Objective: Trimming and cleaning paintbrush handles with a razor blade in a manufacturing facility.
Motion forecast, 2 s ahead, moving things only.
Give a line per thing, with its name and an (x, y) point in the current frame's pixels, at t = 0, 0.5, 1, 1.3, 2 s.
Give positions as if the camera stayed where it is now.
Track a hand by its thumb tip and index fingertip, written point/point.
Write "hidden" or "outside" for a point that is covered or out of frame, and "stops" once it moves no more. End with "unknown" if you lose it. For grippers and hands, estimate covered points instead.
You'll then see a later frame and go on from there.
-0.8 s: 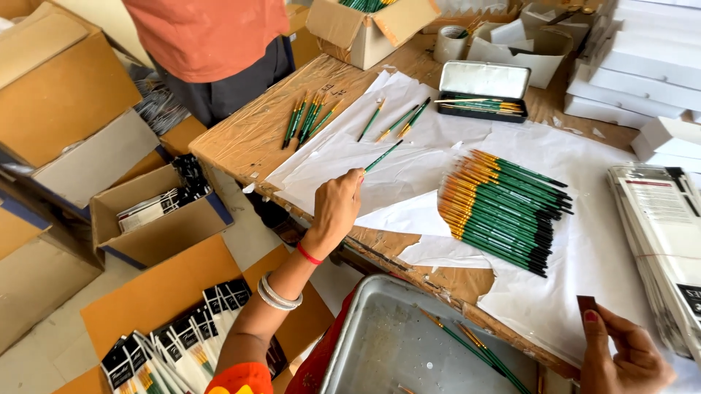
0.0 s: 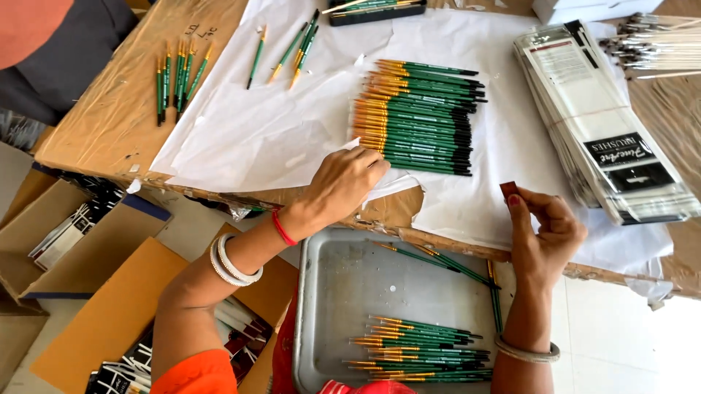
green paintbrush with gold ferrule: (416, 169) (416, 169) (414, 173) (408, 196) (407, 222)
left hand: (371, 172)/(379, 167) (367, 171)/(373, 167) (373, 176)/(375, 174) (380, 178)/(377, 178) (387, 239)/(383, 232)

